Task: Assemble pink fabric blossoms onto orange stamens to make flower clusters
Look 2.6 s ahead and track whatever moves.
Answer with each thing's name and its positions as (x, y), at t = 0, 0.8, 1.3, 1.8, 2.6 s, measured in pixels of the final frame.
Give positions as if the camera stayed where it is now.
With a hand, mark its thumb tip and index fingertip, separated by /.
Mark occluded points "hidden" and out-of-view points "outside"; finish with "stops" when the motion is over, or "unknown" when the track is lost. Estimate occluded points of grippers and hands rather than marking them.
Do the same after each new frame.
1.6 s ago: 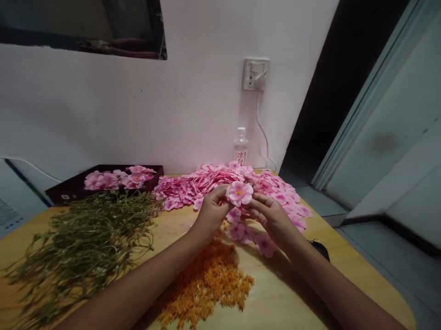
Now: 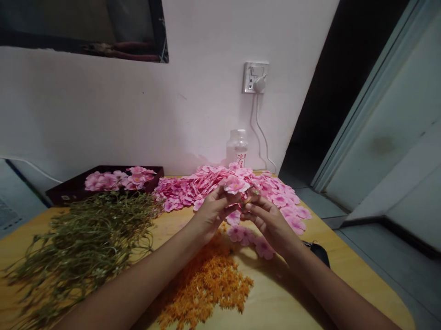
pink fabric blossom on green stem: (236, 185) (223, 190) (238, 178) (241, 179) (241, 175)
left hand: (241, 196)/(237, 187) (241, 195)/(235, 190) (242, 194)/(245, 186) (243, 200)/(245, 196) (242, 199)/(245, 192)

